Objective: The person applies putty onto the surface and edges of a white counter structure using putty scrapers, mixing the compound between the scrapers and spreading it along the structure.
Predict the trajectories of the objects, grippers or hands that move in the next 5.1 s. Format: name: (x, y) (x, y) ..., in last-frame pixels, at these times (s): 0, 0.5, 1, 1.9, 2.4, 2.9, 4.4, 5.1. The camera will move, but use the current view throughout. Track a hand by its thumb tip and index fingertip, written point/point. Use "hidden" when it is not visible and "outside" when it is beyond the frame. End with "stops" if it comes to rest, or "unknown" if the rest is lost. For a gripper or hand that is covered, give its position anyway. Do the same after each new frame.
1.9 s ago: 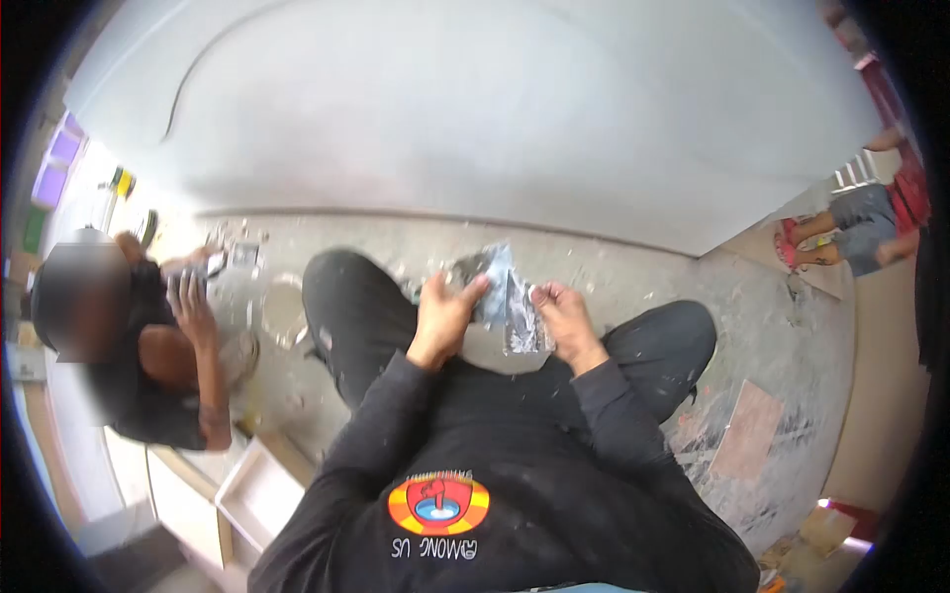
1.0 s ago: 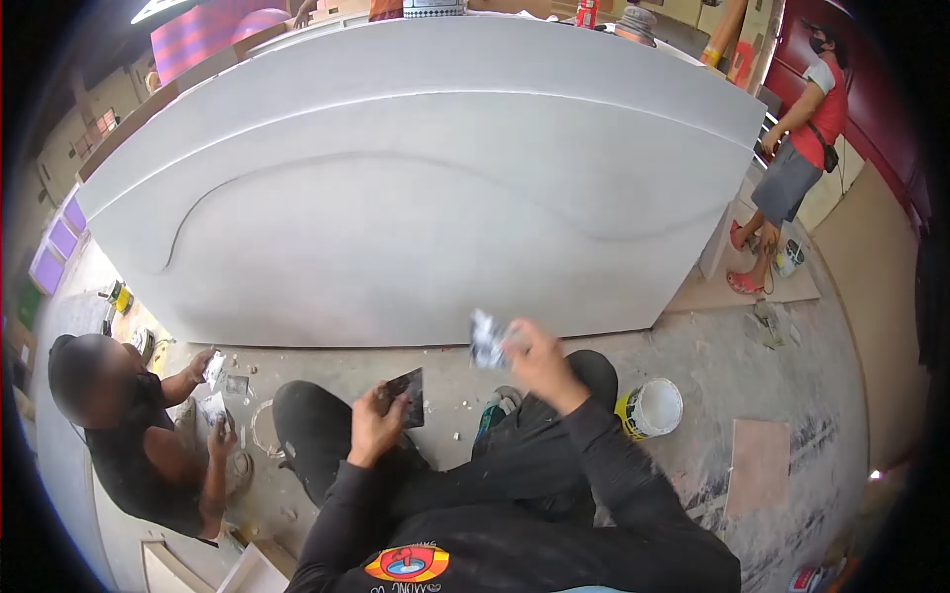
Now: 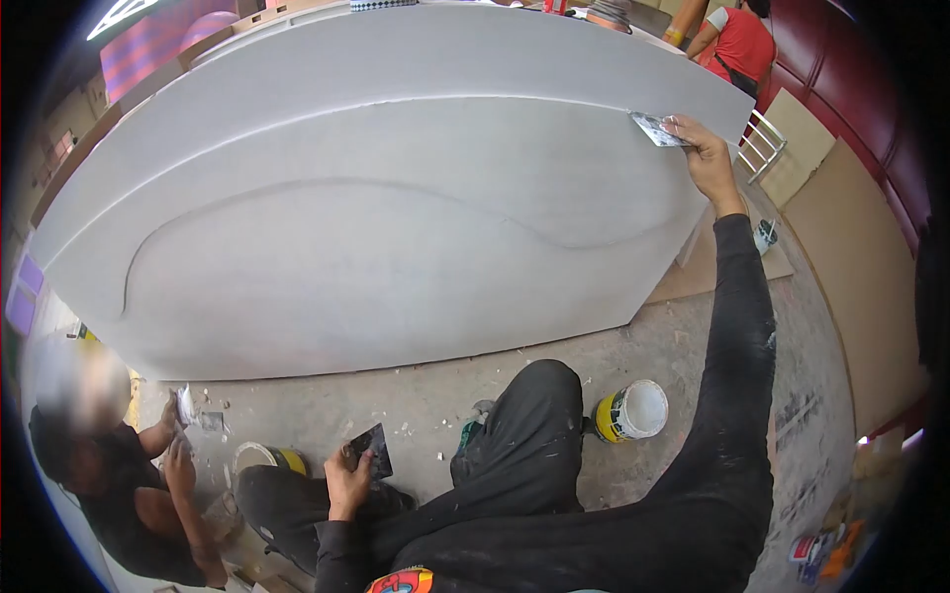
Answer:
wide metal putty scraper: (368, 452) (367, 455) (365, 457) (370, 460) (353, 447) (328, 423) (368, 450) (305, 503)
small putty-smeared metal scraper: (659, 130) (616, 121) (548, 110) (396, 106) (320, 123) (387, 429) (396, 442) (394, 443)
left hand: (368, 451)/(357, 450) (367, 454)/(358, 448) (368, 457)/(359, 453) (370, 462)/(365, 452) (347, 446)/(347, 435) (324, 425)/(325, 409) (366, 450)/(358, 440) (298, 505)/(289, 497)
right hand: (688, 144)/(666, 123) (648, 134)/(621, 113) (589, 117)/(556, 98) (444, 99)/(397, 93) (354, 126)/(328, 115) (393, 420)/(388, 410) (414, 448)/(416, 440) (391, 436)/(398, 419)

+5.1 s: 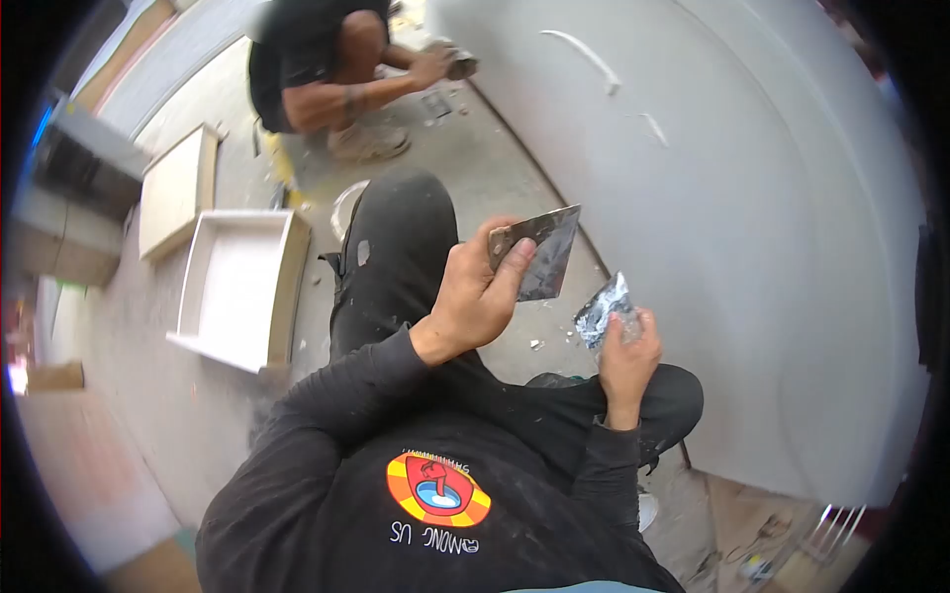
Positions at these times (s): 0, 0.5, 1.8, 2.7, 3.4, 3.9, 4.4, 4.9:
wide metal putty scraper: (536, 254) (421, 257) (583, 324) (629, 385) (619, 489) (627, 480) (656, 436) (680, 435)
small putty-smeared metal scraper: (607, 314) (510, 242) (625, 515) (602, 488) (619, 505) (605, 504) (570, 565) (667, 525)
left hand: (531, 247)/(528, 233) (417, 268)/(418, 252) (591, 303)/(596, 305) (643, 374)/(643, 370) (633, 481)/(628, 489) (642, 471)/(642, 475) (670, 420)/(668, 434) (695, 409)/(692, 427)
right hand: (618, 311)/(632, 310) (523, 234)/(531, 225) (625, 515)/(633, 519) (603, 493)/(608, 490) (597, 505)/(618, 504) (586, 506)/(608, 503) (559, 560)/(564, 561) (647, 541)/(664, 532)

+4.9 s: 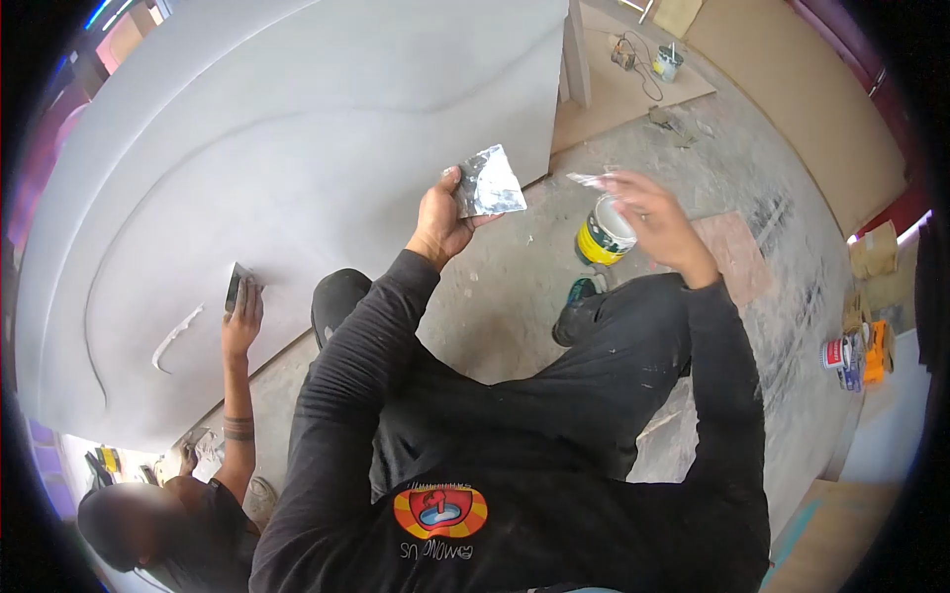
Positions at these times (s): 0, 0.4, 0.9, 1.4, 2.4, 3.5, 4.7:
wide metal putty scraper: (488, 184) (446, 132) (486, 154) (460, 207) (387, 227) (336, 361) (362, 185)
small putty-smeared metal scraper: (594, 182) (526, 160) (498, 165) (559, 82) (528, 86) (264, 185) (432, 184)
left hand: (455, 170)/(479, 170) (416, 122)/(423, 115) (476, 160)/(485, 140) (447, 211)/(455, 199) (390, 233)/(404, 221) (308, 361)/(338, 343) (343, 169)/(353, 164)
right hand: (616, 206)/(604, 184) (540, 155)/(530, 149) (514, 165)/(507, 158) (556, 91)/(562, 84) (526, 95)/(530, 81) (267, 206)/(267, 168) (436, 204)/(432, 181)

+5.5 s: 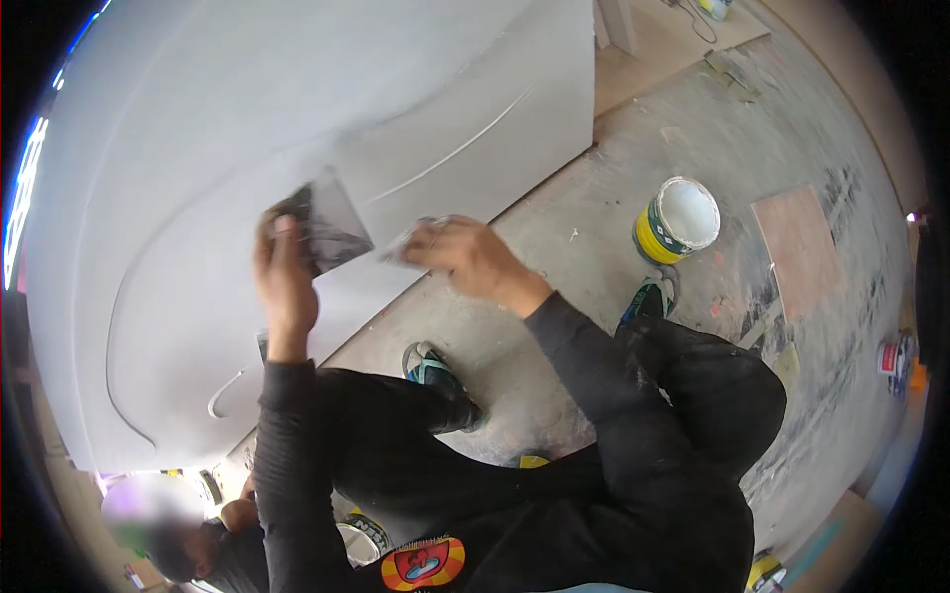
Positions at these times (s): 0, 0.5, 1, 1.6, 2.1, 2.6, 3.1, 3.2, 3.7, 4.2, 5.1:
wide metal putty scraper: (324, 222) (339, 272) (322, 297) (323, 402) (291, 498) (242, 503) (231, 377) (234, 366) (203, 380) (195, 406) (253, 351)
small putty-smeared metal scraper: (410, 245) (598, 28) (557, 68) (461, 167) (319, 225) (271, 324) (251, 377) (244, 382) (342, 218) (245, 249) (278, 359)
left hand: (288, 216)/(304, 201) (311, 259)/(325, 251) (289, 285)/(305, 275) (307, 408)/(323, 388) (277, 512)/(288, 493) (226, 512)/(245, 493) (212, 372)/(221, 363) (221, 359)/(231, 344) (183, 386)/(188, 365) (175, 415)/(176, 393) (234, 342)/(245, 328)
right hand: (440, 252)/(402, 253) (610, 44)/(598, 20) (568, 79)/(552, 54) (457, 181)/(459, 151) (314, 248)/(327, 214) (276, 337)/(251, 320) (270, 388)/(236, 388) (273, 399)/(242, 399) (343, 247)/(337, 199) (254, 269)/(243, 232) (302, 366)/(247, 375)

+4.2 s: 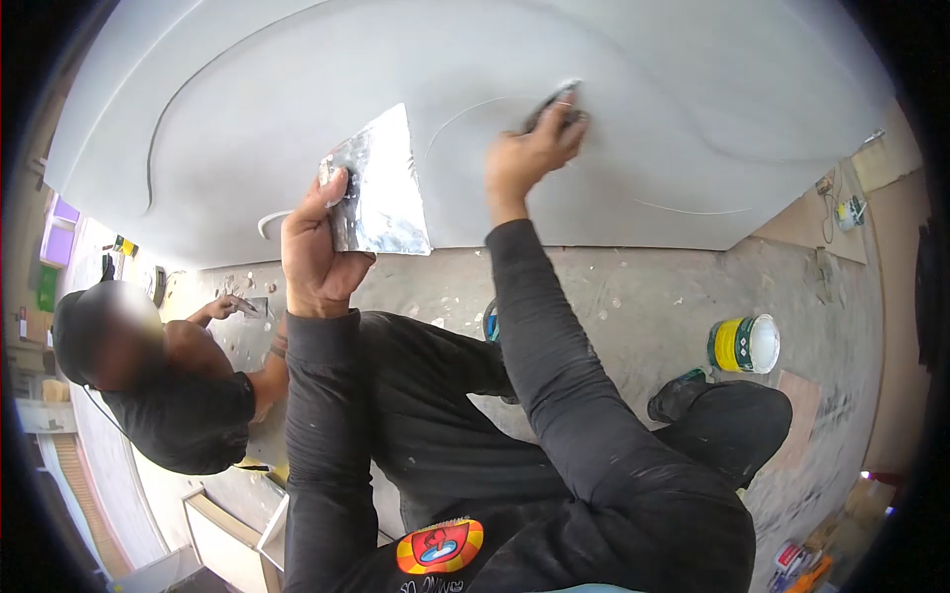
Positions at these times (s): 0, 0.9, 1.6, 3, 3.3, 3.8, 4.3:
wide metal putty scraper: (377, 185) (519, 195) (606, 176) (491, 156) (584, 196) (667, 205) (692, 148)
small putty-smeared metal scraper: (552, 107) (584, 229) (813, 175) (513, 173) (641, 197) (702, 220) (696, 245)
left hand: (332, 172)/(358, 149) (513, 170)/(527, 168) (601, 139)/(614, 130) (461, 136)/(486, 123) (575, 169)/(587, 171) (673, 179)/(672, 173) (681, 113)/(669, 104)
right hand: (532, 127)/(576, 97) (568, 252)/(579, 219) (803, 186)/(820, 171) (513, 199)/(517, 150) (640, 219)/(650, 176) (707, 242)/(712, 212) (694, 266)/(701, 236)

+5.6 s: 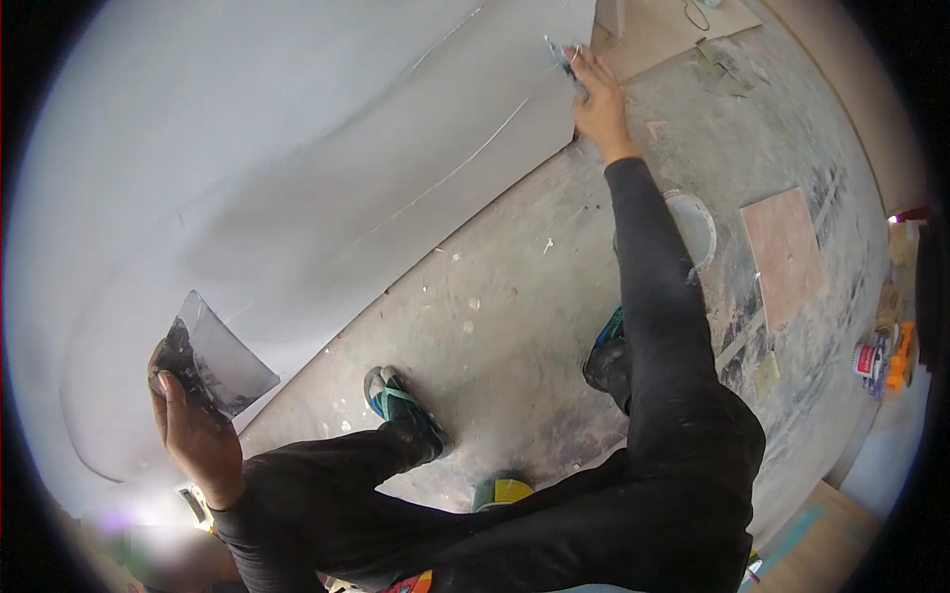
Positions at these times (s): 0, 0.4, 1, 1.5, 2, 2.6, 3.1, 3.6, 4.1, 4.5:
wide metal putty scraper: (212, 360) (210, 361) (196, 374) (175, 408) (212, 402) (259, 353) (247, 335) (236, 355) (231, 367) (225, 380)
small putty-smeared metal scraper: (563, 61) (489, 170) (379, 251) (253, 326) (270, 374) (304, 342) (571, 70) (550, 119) (495, 211) (427, 254)
left hand: (156, 378)/(171, 338) (179, 378)/(163, 353) (164, 396)/(165, 377) (153, 429)/(154, 410) (193, 410)/(200, 403) (237, 350)/(239, 327) (221, 330)/(229, 305) (208, 342)/(221, 331) (209, 348)/(220, 348) (198, 372)/(209, 364)
right hand: (584, 87)/(566, 49) (496, 183)/(485, 151) (372, 271)/(379, 241) (260, 344)/(253, 311) (286, 383)/(259, 366) (319, 361)/(289, 351) (585, 91)/(575, 58) (561, 144)/(540, 116) (494, 227)/(495, 199) (419, 270)/(425, 242)

